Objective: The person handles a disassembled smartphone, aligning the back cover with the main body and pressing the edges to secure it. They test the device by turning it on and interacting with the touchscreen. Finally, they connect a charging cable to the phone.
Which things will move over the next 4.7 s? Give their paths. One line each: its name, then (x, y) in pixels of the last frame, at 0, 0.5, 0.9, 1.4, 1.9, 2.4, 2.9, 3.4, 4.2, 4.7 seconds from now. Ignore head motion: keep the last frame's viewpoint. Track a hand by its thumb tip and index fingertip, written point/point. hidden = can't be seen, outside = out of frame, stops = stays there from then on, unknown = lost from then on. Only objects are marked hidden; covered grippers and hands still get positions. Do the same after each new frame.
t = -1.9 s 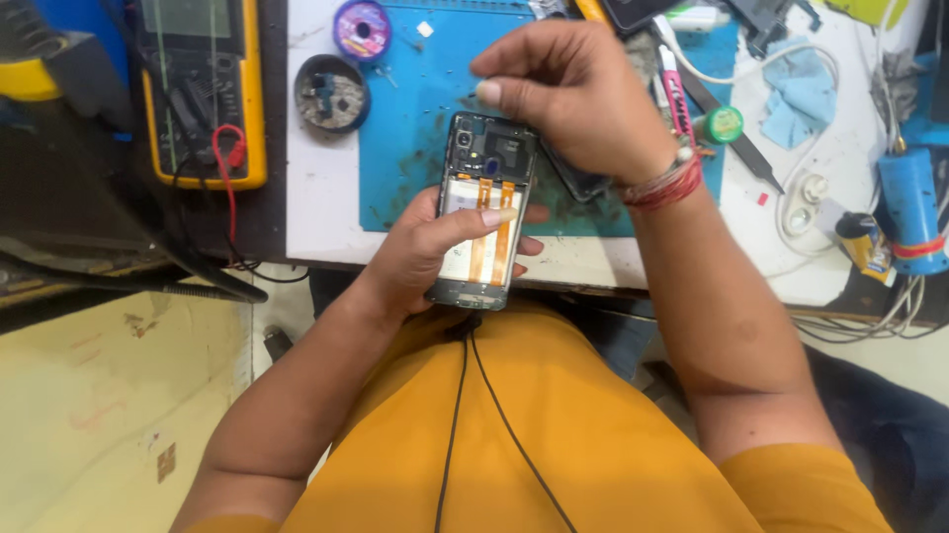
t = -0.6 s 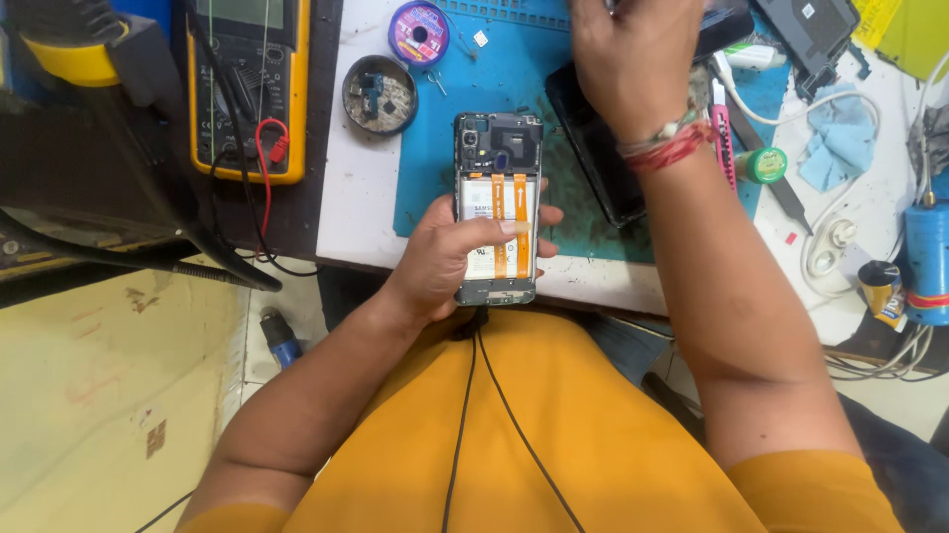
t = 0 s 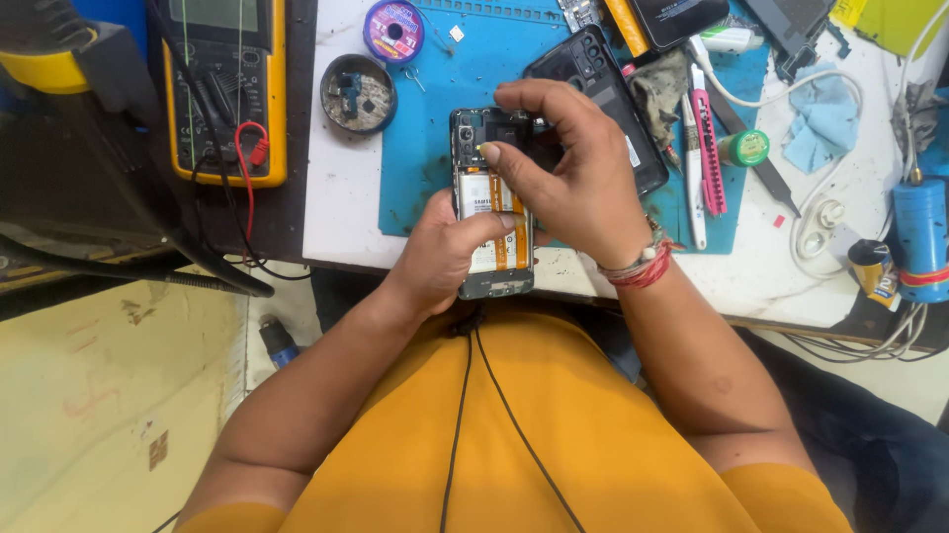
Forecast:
opened smartphone body: (491, 203) (464, 200) (452, 188) (422, 140) stops
dark phone back cover: (602, 98) (602, 98) (622, 129) (629, 187) (635, 192) (633, 186) (625, 183) (602, 188) stops
left hand: (508, 216)/(531, 196) (462, 204)/(492, 165) (448, 198)/(464, 177) (426, 203)/(399, 171) (555, 244)/(567, 149) (570, 213)/(610, 102) (570, 211)/(609, 100) (571, 223)/(595, 121) (568, 220)/(593, 142) (567, 220)/(588, 140)
right hand: (491, 152)/(503, 101) (609, 186)/(638, 168) (599, 202)/(611, 199) (631, 251)/(642, 252) (625, 239)/(639, 214) (629, 225)/(642, 201) (625, 228)/(641, 199) (620, 157)/(644, 152) (630, 155)/(641, 153) (632, 160)/(641, 157)

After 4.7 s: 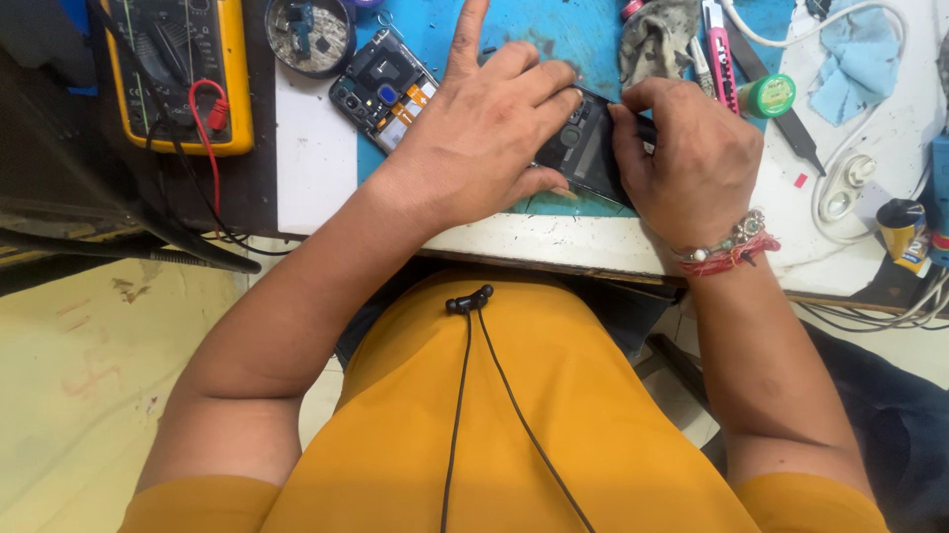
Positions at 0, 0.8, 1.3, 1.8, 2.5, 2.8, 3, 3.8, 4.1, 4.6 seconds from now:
opened smartphone body: (387, 98) (387, 98) (387, 98) (387, 98) (387, 98) (387, 98) (387, 98) (387, 98) (401, 112) (452, 124)
dark phone back cover: (590, 145) (590, 149) (586, 145) (586, 142) (597, 143) (615, 138) (610, 125) (298, 216) (267, 224) (347, 227)
left hand: (555, 181)/(575, 88) (557, 182)/(570, 89) (559, 181)/(570, 86) (558, 179)/(566, 88) (562, 179)/(566, 88) (569, 169)/(575, 53) (523, 168)/(467, 38) (245, 227)/(221, 104) (197, 236)/(189, 120) (285, 211)/(297, 113)
right hand: (625, 109)/(635, 105) (623, 116)/(641, 95) (619, 111)/(626, 112) (619, 108)/(627, 108) (608, 182)/(640, 152) (630, 183)/(637, 170) (622, 181)/(634, 171) (458, 172)/(489, 111) (422, 188)/(465, 86) (490, 158)/(497, 145)

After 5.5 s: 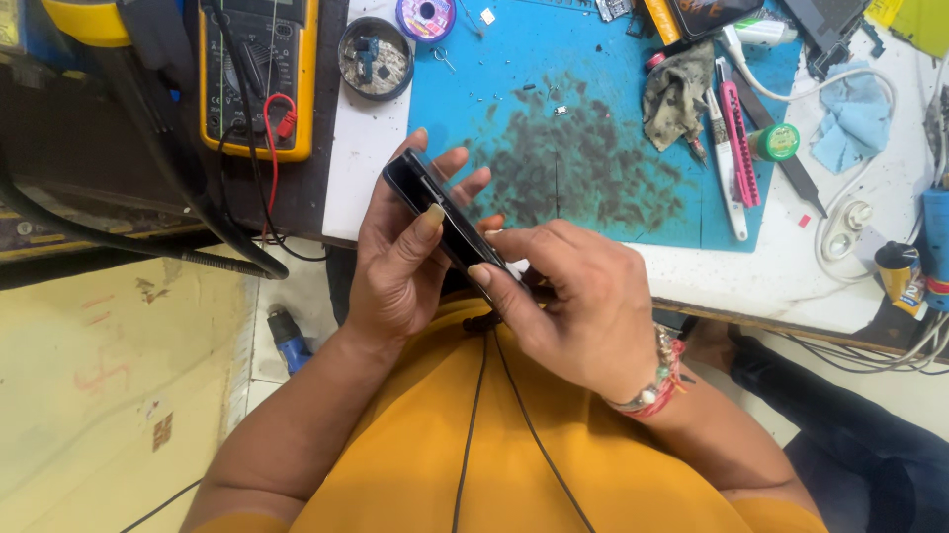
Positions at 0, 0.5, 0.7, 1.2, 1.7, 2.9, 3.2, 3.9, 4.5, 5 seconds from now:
opened smartphone body: (460, 225) (447, 227) (466, 235) (494, 257) (488, 258) (501, 272) (503, 275) (497, 276) (523, 257) (519, 251)
dark phone back cover: (437, 225) (428, 239) (453, 227) (494, 244) (487, 250) (500, 255) (503, 255) (503, 250) (555, 229) (559, 219)
left hand: (434, 214)/(421, 135) (410, 191)/(433, 128) (424, 189)/(453, 143) (472, 248)/(474, 221) (483, 264)/(489, 235) (496, 264)/(503, 236) (498, 266)/(507, 238) (500, 255)/(509, 233) (538, 251)/(542, 229) (535, 244)/(542, 231)
right hand: (486, 273)/(496, 243) (479, 306)/(475, 247) (506, 260)/(522, 204) (542, 272)/(552, 245) (542, 284)/(548, 261) (543, 289)/(562, 279) (543, 289)/(563, 281) (541, 281)/(557, 278) (568, 264)/(597, 238) (562, 263)/(581, 236)

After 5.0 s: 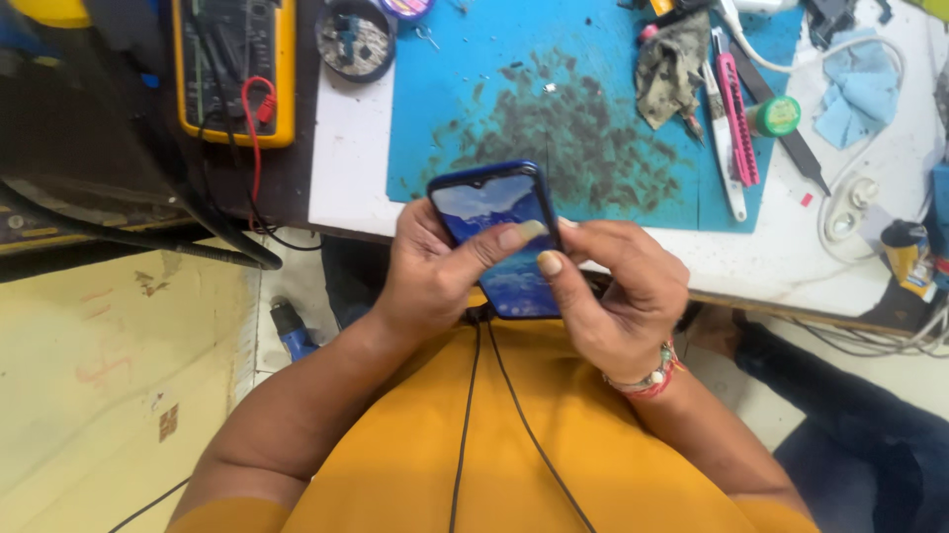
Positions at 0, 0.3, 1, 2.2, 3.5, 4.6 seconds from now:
opened smartphone body: (501, 241) (501, 243) (498, 222) (576, 190) (497, 232) (441, 210)
left hand: (518, 234)/(526, 220) (521, 235)/(529, 220) (508, 206)/(517, 185) (552, 268)/(578, 245) (363, 156)/(543, 208) (310, 152)/(472, 185)
right hand: (548, 253)/(565, 224) (552, 253)/(569, 225) (537, 263)/(534, 236) (606, 243)/(616, 210) (539, 287)/(542, 239) (596, 300)/(603, 299)

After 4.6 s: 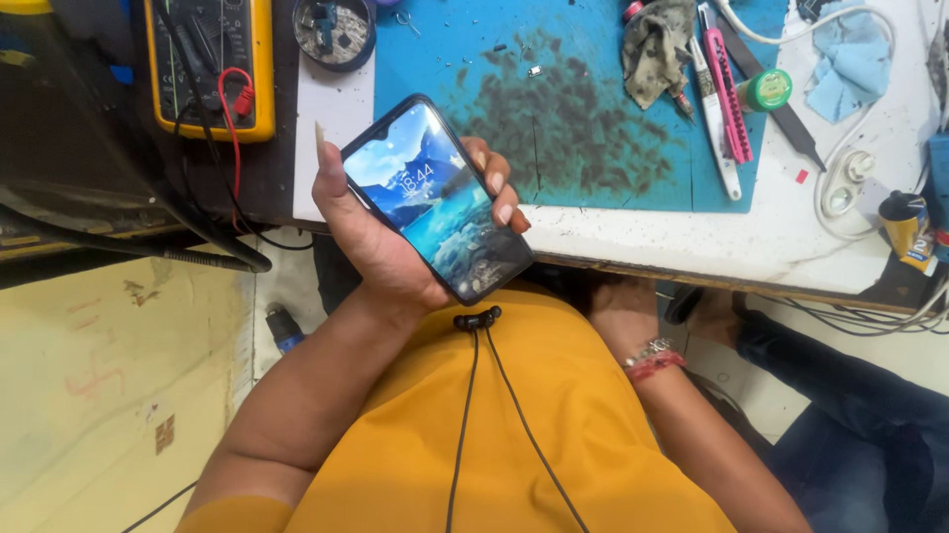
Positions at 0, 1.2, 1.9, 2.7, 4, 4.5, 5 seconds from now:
opened smartphone body: (434, 200) (482, 192) (536, 227) (572, 214) (619, 188) (630, 203) hidden
charging cable with white plug: hidden (550, 289) (564, 300) (581, 313) (593, 299) (608, 313) hidden
left hand: (302, 144)/(466, 174) (330, 147)/(512, 140) (536, 173)/(551, 132) (562, 242)/(564, 189) (575, 263)/(588, 214) (578, 292)/(587, 213) (518, 225)/(520, 190)
right hand: (593, 294)/(600, 293) (556, 301)/(560, 249) (571, 281)/(562, 246) (594, 269)/(592, 229) (629, 248)/(620, 214) (658, 267)/(657, 233) (934, 306)/outside

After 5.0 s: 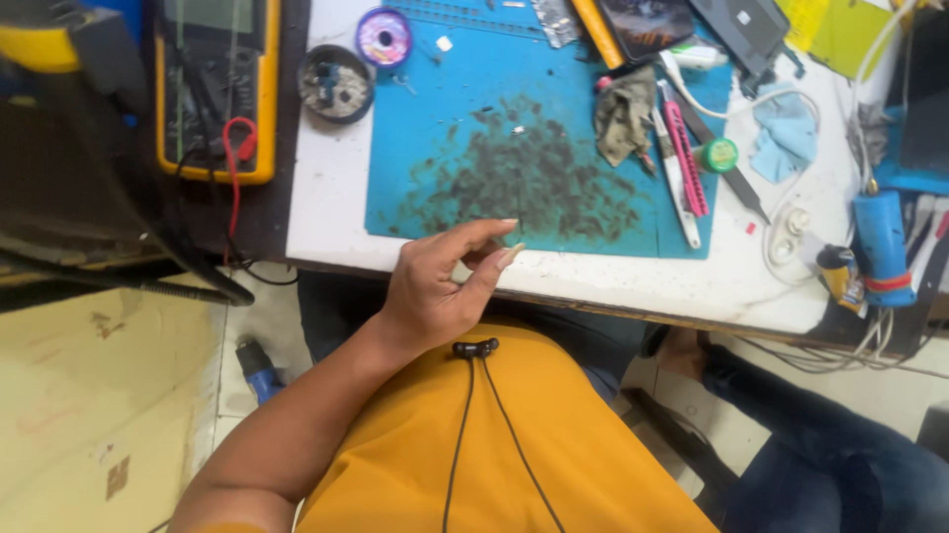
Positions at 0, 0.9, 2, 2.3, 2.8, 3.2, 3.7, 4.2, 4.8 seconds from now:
black phone with Meetoo screen film: (647, 24) (647, 24) outside outside (582, 62) (549, 98) (546, 48) (572, 36) (578, 29)
long white charging cable: (738, 111) (738, 111) (738, 111) (777, 117) (765, 191) (759, 173) (734, 169) (733, 143) (733, 130)
left hand: (508, 257)/(510, 224) (515, 263)/(518, 241) (505, 229)/(504, 196) (505, 240)/(504, 212) (528, 66)/(578, 46) (471, 40)/(592, 67) outside/(594, 4) outside outside
right hand: (867, 336)/(881, 323) (838, 296)/(858, 296) (597, 49)/outside (618, 23)/outside (619, 117)/(632, 102) (593, 141)/(599, 126) (584, 107)/(605, 109) (600, 89)/(606, 66) (601, 86)/(611, 72)

